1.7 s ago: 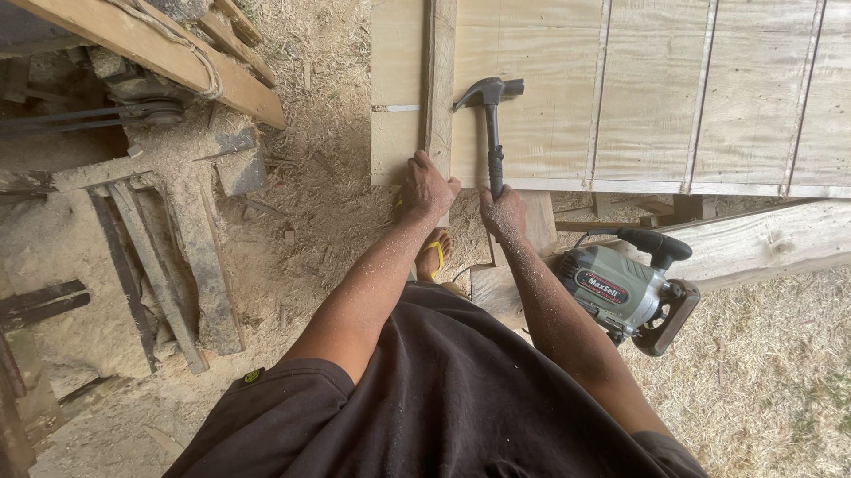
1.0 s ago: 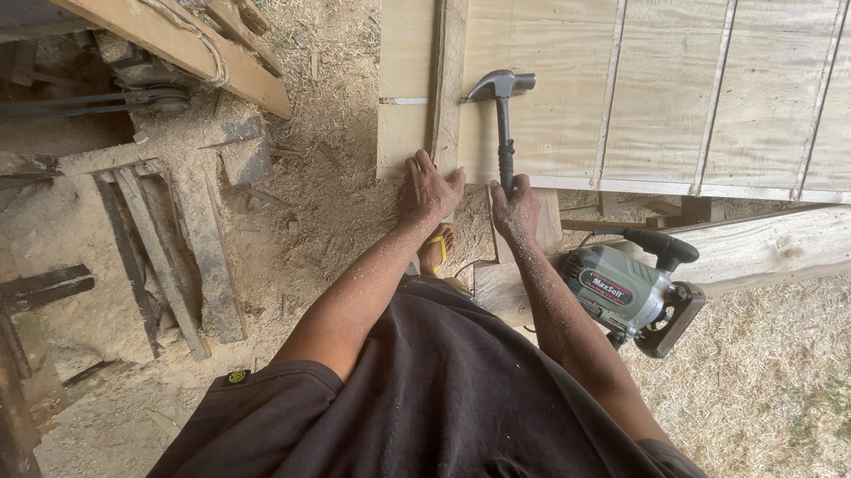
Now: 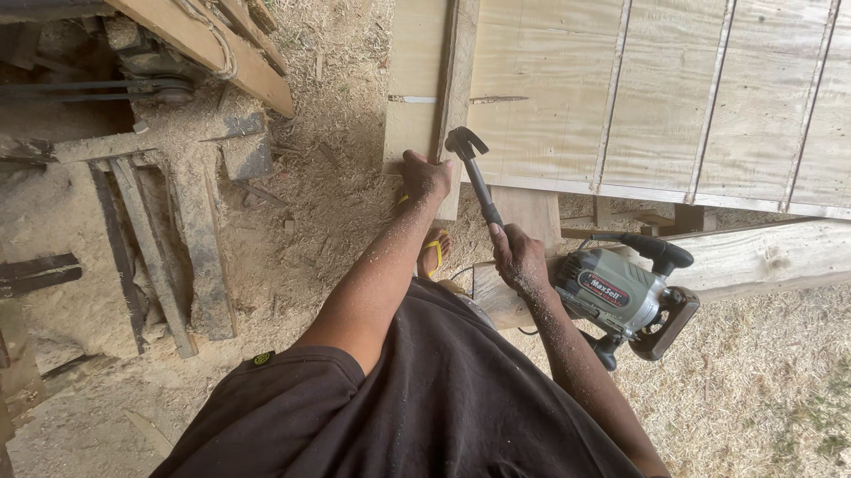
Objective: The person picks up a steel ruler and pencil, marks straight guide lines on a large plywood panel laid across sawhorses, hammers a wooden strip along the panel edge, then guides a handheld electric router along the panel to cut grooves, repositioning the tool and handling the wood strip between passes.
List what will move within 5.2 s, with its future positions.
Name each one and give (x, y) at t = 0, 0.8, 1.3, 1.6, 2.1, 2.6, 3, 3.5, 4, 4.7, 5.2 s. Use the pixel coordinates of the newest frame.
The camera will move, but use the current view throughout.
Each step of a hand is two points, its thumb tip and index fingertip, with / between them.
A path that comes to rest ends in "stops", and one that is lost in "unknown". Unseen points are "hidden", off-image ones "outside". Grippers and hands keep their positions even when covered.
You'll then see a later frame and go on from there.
claw hammer with black grip: (479, 183) (486, 174) (521, 149) (513, 133) (514, 85) (504, 75) (501, 71) (504, 65) outside outside (608, 97)
left hand: (454, 153)/(415, 151) (453, 154)/(415, 152) (445, 147)/(417, 138) (465, 105)/(431, 79) (484, 64)/(446, 18) (486, 71)/(450, 22) (485, 69)/(450, 21) (484, 75)/(454, 2) (482, 79)/(457, 3) (486, 76)/(462, 1) (472, 109)/(459, 51)
right hand: (494, 225)/(500, 245) (497, 217)/(501, 234) (525, 199)/(517, 221) (520, 182)/(512, 210) (520, 131)/(510, 165) (508, 116)/(500, 152) (506, 112)/(497, 146) (509, 111)/(500, 145) outside/(559, 11) (538, 40)/(525, 79) (591, 126)/(577, 162)

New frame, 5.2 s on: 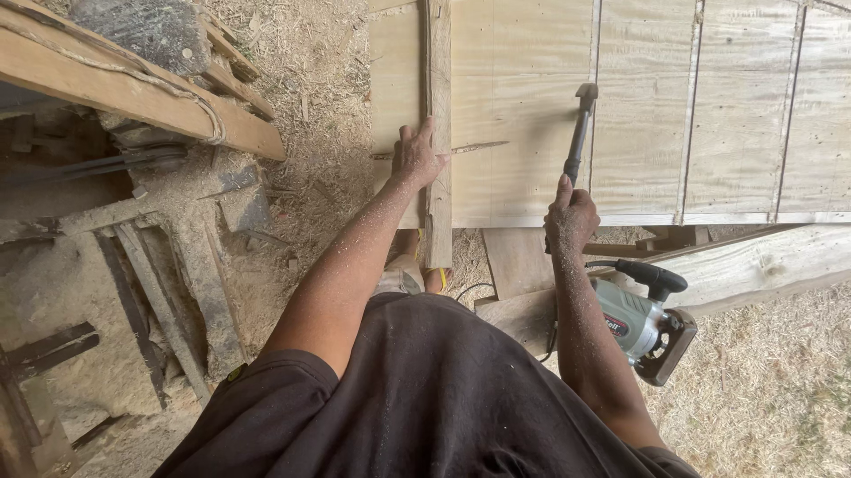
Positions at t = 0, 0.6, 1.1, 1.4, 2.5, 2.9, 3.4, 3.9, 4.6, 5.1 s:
claw hammer with black grip: (577, 143) (483, 237) (479, 225) (572, 162) (670, 152) stops
gray-green electric router: (628, 321) (628, 321) (628, 321) (628, 321) (622, 331) (616, 324) (594, 305) (472, 378) outside (420, 437)
left hand: (451, 158)/(432, 104) (419, 178)/(446, 136) (429, 172)/(448, 134) (435, 178)/(450, 150) (521, 317)/(523, 296) (535, 303)/(525, 286) (519, 313)/(505, 301) (422, 370)/(431, 365) (368, 423)/(394, 398) (402, 400)/(406, 366)
right hand: (565, 168)/(557, 199) (511, 275)/(512, 279) (497, 260)/(507, 269) (569, 202)/(574, 221) (678, 330)/(689, 336) (646, 273)/(672, 260) (604, 263)/(601, 253) (467, 342)/(458, 331) (407, 477)/outside (429, 444)/(391, 472)

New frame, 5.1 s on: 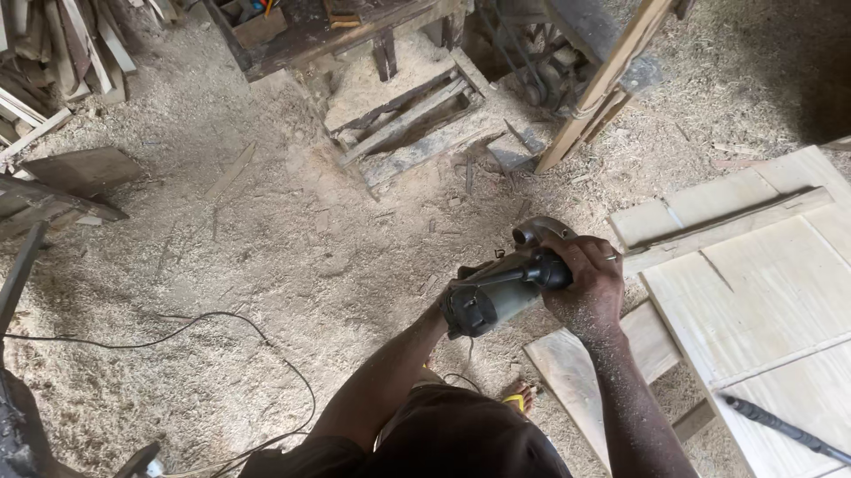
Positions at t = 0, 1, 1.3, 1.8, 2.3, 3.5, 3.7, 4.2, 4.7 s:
gray-green electric router: (497, 292) (704, 338) (709, 341) (662, 294) (660, 223) (772, 261) (791, 276) (808, 295) (795, 282)
left hand: (515, 271)/(533, 271) (643, 333)/(633, 315) (648, 328)/(640, 326) (609, 276)/(600, 270) (615, 209)/(613, 201) (717, 239)/(716, 236) (723, 251)/(724, 248) (727, 298)/(721, 287) (714, 306)/(699, 294)
right hand: (549, 276)/(549, 239) (741, 356)/(758, 340) (751, 360)/(768, 345) (702, 331)/(723, 329) (687, 273)/(718, 274) (801, 319)/(838, 326) (824, 327)/outside (845, 302)/outside (830, 272)/outside

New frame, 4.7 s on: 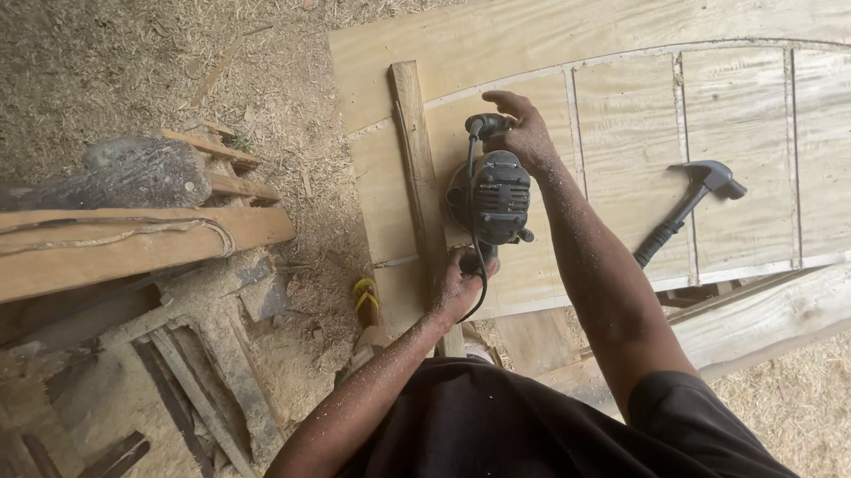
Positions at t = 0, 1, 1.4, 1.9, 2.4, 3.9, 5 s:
gray-green electric router: (492, 198) (500, 203) (500, 203) (496, 214) (498, 211) (470, 139) (470, 139)
left hand: (496, 264)/(475, 251) (422, 210)/(422, 204) (441, 146)/(443, 145) (468, 154)/(524, 142) (482, 159)/(519, 150) (443, 202)/(449, 208) (494, 354)/(464, 315)
right hand: (486, 144)/(484, 92) (493, 289)/(507, 280) (486, 290)/(515, 274) (509, 285)/(505, 278) (509, 265)/(506, 261) (478, 227)/(433, 247) (521, 389)/(522, 367)

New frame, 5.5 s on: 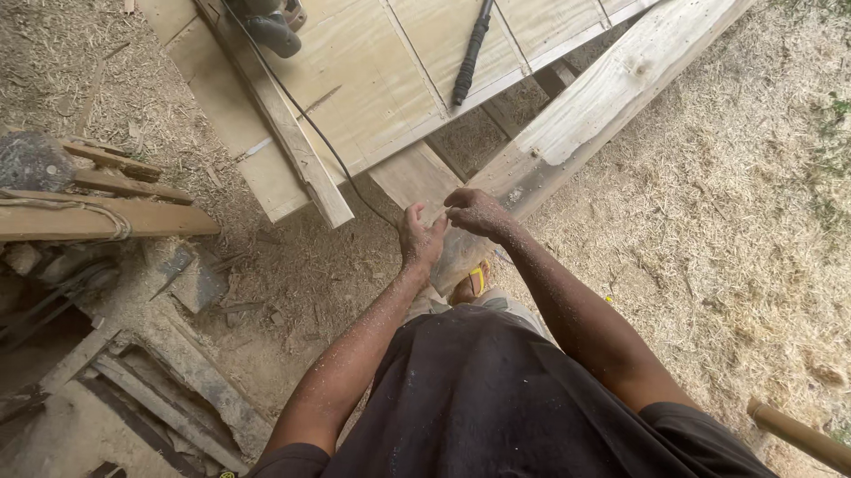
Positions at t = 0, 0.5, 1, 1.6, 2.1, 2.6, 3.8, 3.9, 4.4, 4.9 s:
claw hammer with black grip: (479, 33) (479, 33) (479, 33) outside outside hidden hidden hidden hidden hidden
gray-green electric router: (266, 16) (266, 16) (266, 16) (266, 16) (266, 16) (266, 16) outside outside outside outside
left hand: (447, 216)/(420, 200) (434, 209)/(410, 196) (433, 169)/(413, 161) (491, 107)/(467, 90) (430, 65)/(411, 72) (302, 29)/(278, 80) outside/(246, 23) outside/(242, 17) outside/(241, 18) outside/(245, 11)
right hand: (447, 214)/(445, 202) (439, 203)/(438, 194) (423, 161)/(423, 149) (487, 78)/(477, 50) (475, 23)/(477, 0) outside outside outside outside outside

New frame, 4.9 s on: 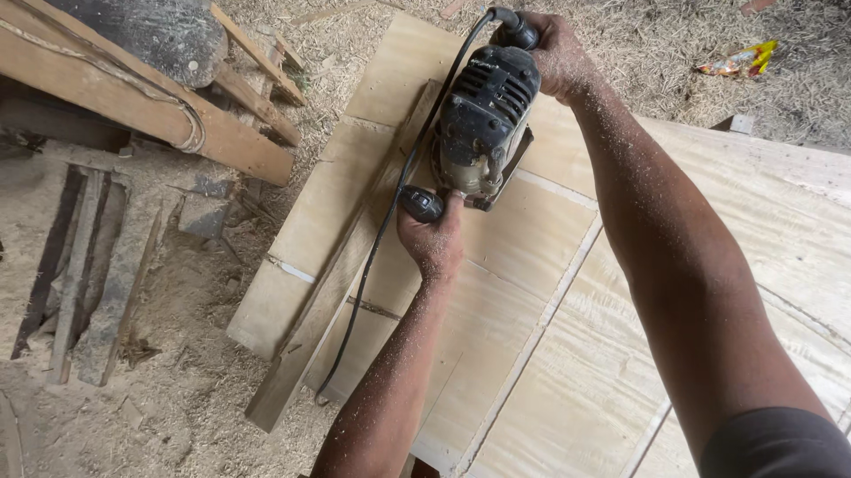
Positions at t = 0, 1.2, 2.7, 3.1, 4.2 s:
gray-green electric router: (481, 122) (477, 119) (455, 170) (447, 181) (431, 218)
left hand: (457, 180)/(437, 189) (456, 179)/(437, 187) (438, 217)/(413, 208) (436, 228)/(405, 219) (417, 259)/(390, 251)
right hand: (469, 58)/(474, 27) (456, 49)/(466, 21) (447, 95)/(461, 73) (441, 109)/(456, 82) (430, 149)/(441, 129)

